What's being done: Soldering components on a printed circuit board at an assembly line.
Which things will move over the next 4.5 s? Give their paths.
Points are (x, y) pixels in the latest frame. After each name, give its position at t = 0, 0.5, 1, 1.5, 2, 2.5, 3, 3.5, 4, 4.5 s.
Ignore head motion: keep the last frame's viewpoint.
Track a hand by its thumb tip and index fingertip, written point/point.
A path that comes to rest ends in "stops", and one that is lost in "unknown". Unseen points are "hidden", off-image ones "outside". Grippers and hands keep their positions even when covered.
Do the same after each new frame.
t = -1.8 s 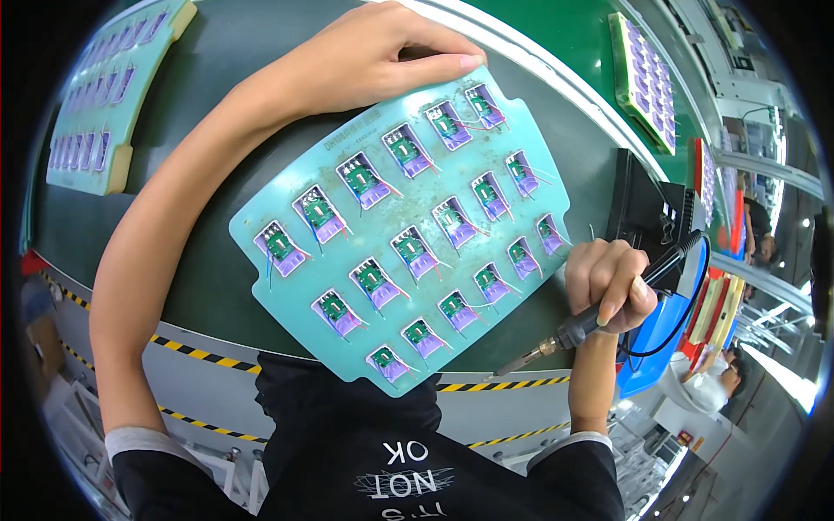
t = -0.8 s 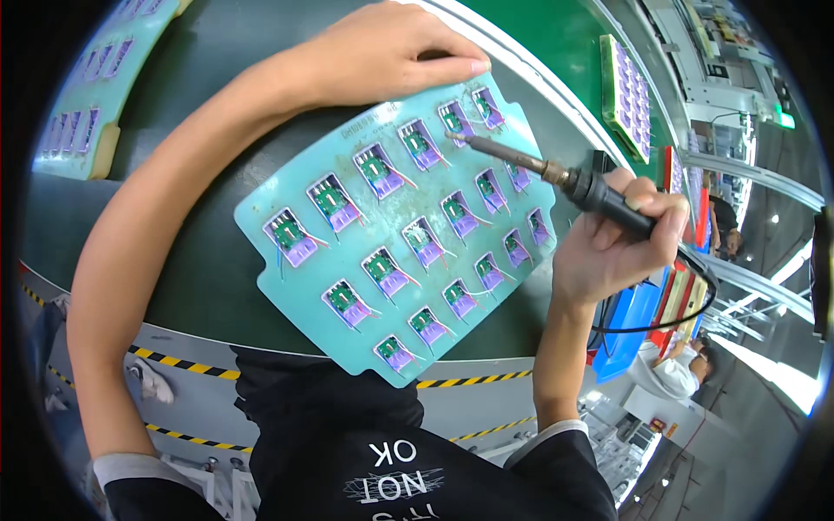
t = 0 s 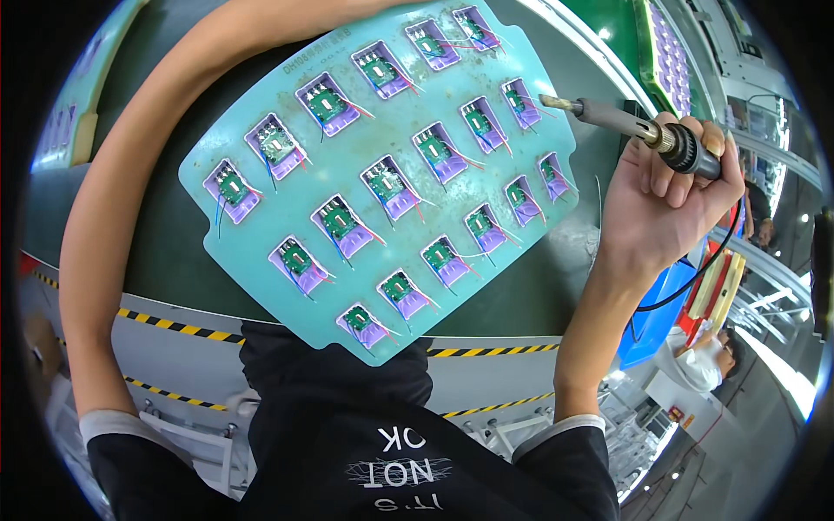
soldering iron: (671, 143) (654, 127) (667, 128) (657, 124) (654, 177) (629, 193) (667, 188) (681, 194) (666, 247) (633, 239)
fixture tray of circuit boards: (391, 182) (386, 163) (386, 157) (373, 157) (396, 166) (432, 144) (411, 150) (406, 179) (388, 180) (387, 179)
left hand: outside outside outside outside outside/(437, 6) (457, 1)/(471, 13) (435, 1)/(449, 16) (452, 3)/(449, 18) (456, 13)/(448, 22) (450, 11)/(444, 21)
right hand: (733, 150)/(713, 152) (736, 140)/(708, 139) (746, 150)/(719, 140) (749, 155)/(711, 143) (751, 213)/(719, 208) (731, 225)/(694, 218) (745, 214)/(713, 205) (753, 220)/(723, 216) (734, 278)/(703, 273) (702, 259)/(675, 262)

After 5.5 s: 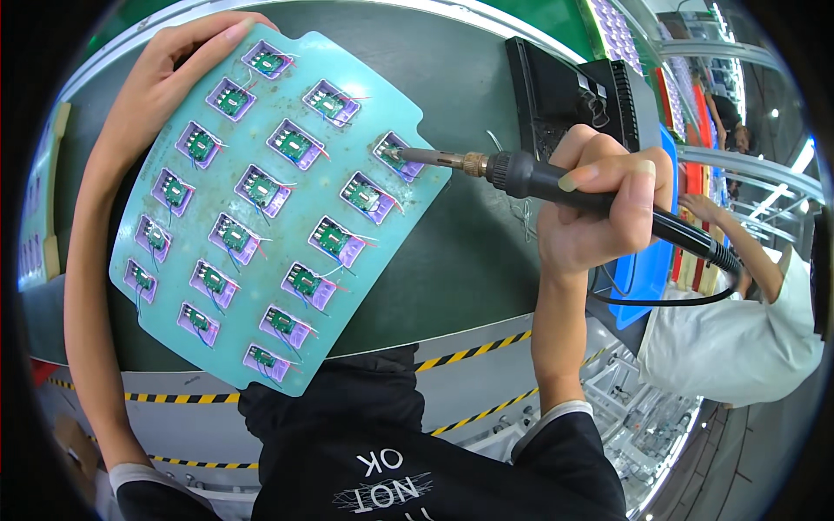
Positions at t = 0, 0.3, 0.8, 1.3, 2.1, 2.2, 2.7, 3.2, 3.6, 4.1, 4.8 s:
soldering iron: (519, 175) (529, 176) (518, 173) (537, 182) (516, 188) (524, 191) (571, 187) (585, 179) (596, 166) (595, 163) (622, 147)
fixture tray of circuit boards: (263, 208) (264, 207) (262, 209) (263, 212) (270, 211) (269, 211) (267, 214) (265, 223) (273, 233) stops
left hand: (246, 35)/(268, 40) (245, 36)/(269, 40) (242, 39)/(266, 42) (245, 43)/(268, 48) (255, 40)/(276, 49) (253, 40)/(274, 49) (252, 37)/(263, 35) (232, 43)/(249, 36) (235, 46)/(255, 33) (238, 51)/(258, 35) (245, 40)/(267, 32)
right hand: (642, 172)/(602, 188) (655, 185)/(611, 197) (643, 174)/(598, 190) (661, 188)/(619, 199) (625, 187)/(593, 195) (637, 188)/(604, 196) (686, 192)/(635, 203) (688, 175)/(642, 192) (683, 157)/(643, 173) (677, 154)/(642, 171) (675, 139)/(654, 163)

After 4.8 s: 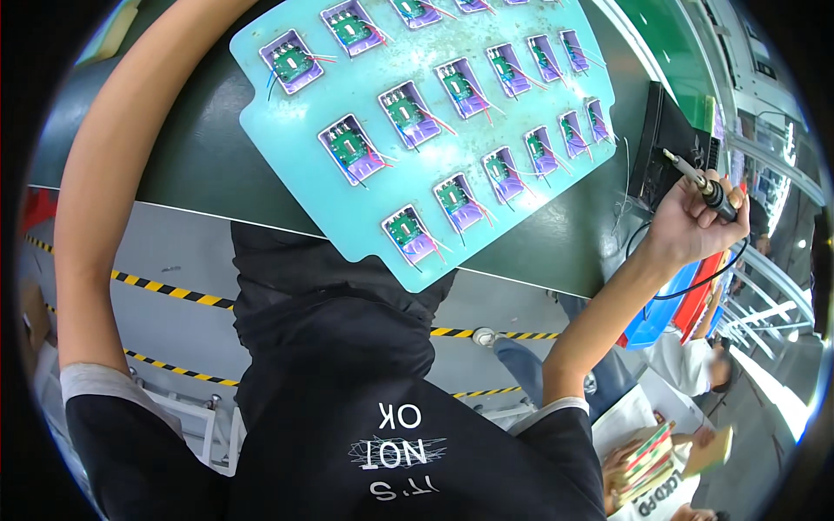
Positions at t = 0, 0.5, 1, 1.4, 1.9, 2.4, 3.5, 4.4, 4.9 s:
soldering iron: (711, 191) (709, 197) (704, 198) (707, 206) (693, 194) (685, 188) (685, 194) (680, 205) (675, 197)
fixture tray of circuit boards: (437, 107) (434, 110) (434, 119) (447, 113) (447, 113) (451, 94) (487, 68) (511, 23) outside
left hand: outside outside outside outside (194, 159)/(196, 72) (318, 140)/(274, 52) (341, 9)/(343, 9) outside outside
right hand: (746, 204)/(729, 212) (744, 204)/(722, 216) (741, 204)/(724, 214) (744, 219)/(726, 226) (730, 216)/(717, 216) (725, 217)/(710, 207) (725, 220)/(710, 216) (715, 222)/(702, 221) (710, 215)/(696, 218)

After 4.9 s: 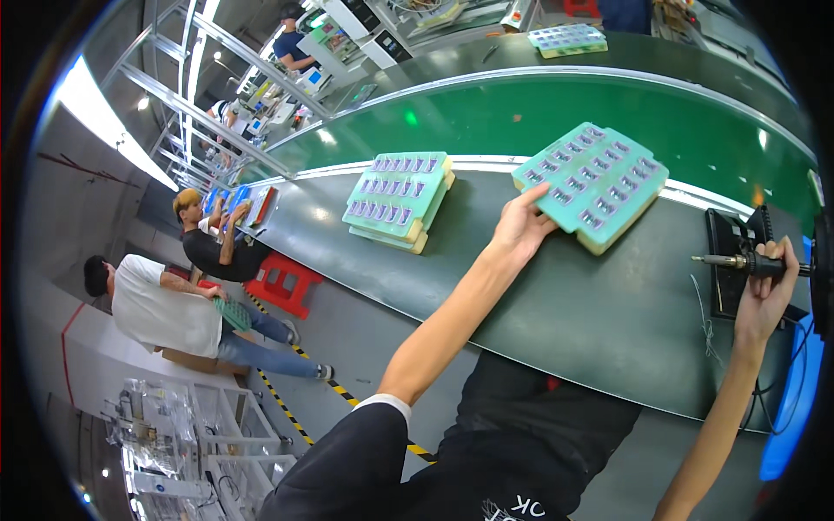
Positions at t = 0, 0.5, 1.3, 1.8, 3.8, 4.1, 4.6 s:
soldering iron: (753, 263) (750, 268) (744, 282) (734, 275) (724, 313) (727, 318) (719, 311)
fixture tray of circuit boards: (590, 182) (639, 121) (662, 132) (662, 135) (670, 104) stops
green slotted cover plate: hidden hidden hidden (656, 128) (325, 231) (316, 207) (316, 207)
left hand: (546, 185)/(554, 180) (633, 131)/(632, 125) (639, 145)/(639, 157) (636, 134)/(641, 146) (303, 257)/(293, 265) (332, 224)/(331, 235) (377, 220)/(360, 226)
right hand: (788, 245)/(777, 262) (792, 247)/(776, 268) (777, 255)/(762, 274) (767, 244)/(753, 266) (756, 273)/(750, 295) (758, 275)/(751, 297) (751, 265)/(744, 289)

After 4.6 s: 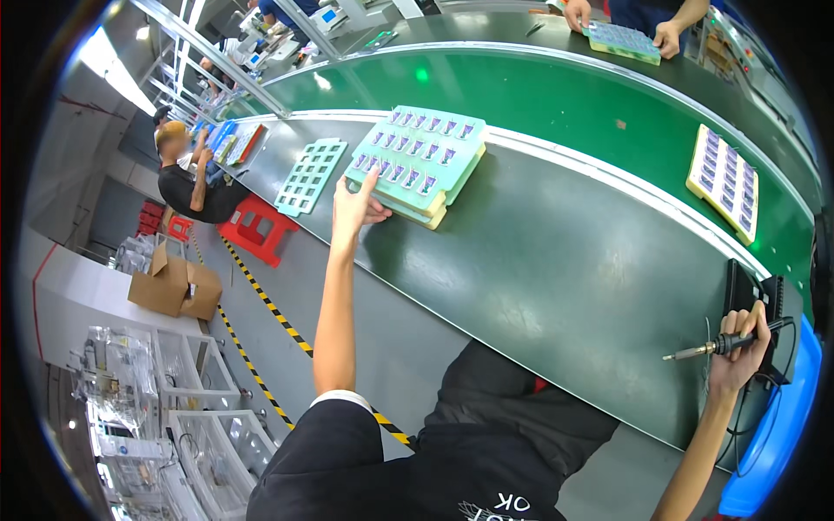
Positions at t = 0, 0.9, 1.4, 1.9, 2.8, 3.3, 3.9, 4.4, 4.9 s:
soldering iron: (725, 344) (727, 275) (726, 237) (726, 247) (737, 280) stops
fixture tray of circuit boards: (416, 152) (411, 160) (460, 151) (572, 216) (599, 259) (613, 284) (601, 279) (595, 279) (592, 271)
left hand: (378, 172)/(354, 176) (365, 175)/(376, 166) (406, 129)/(414, 115) (586, 138)/(588, 156) (631, 161)/(651, 162) (635, 169)/(653, 170) (631, 164)/(646, 169) (628, 170)/(642, 172) (626, 171)/(641, 173)
right hand: (763, 310)/(751, 330) (756, 244)/(749, 261) (755, 199)/(749, 218) (759, 204)/(754, 226) (766, 225)/(757, 253) stops

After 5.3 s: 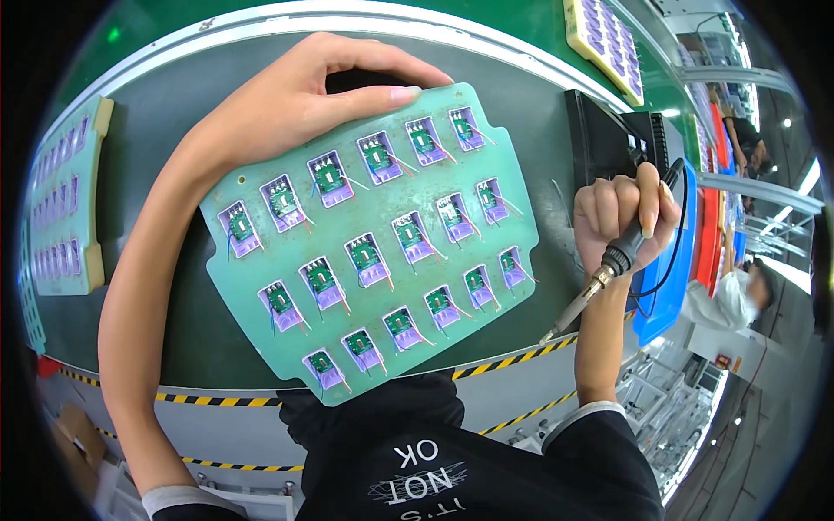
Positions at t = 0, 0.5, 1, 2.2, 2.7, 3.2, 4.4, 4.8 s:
soldering iron: (621, 256) (623, 258) (623, 168) (562, 157) (562, 164) (634, 164) (593, 212) (590, 212)
fixture tray of circuit boards: (378, 242) (390, 240) (401, 245) hidden (409, 241) (408, 247) (419, 252) (416, 251)
left hand: (409, 102)/(439, 90) (411, 100)/(439, 92) (395, 108)/(422, 86) unknown

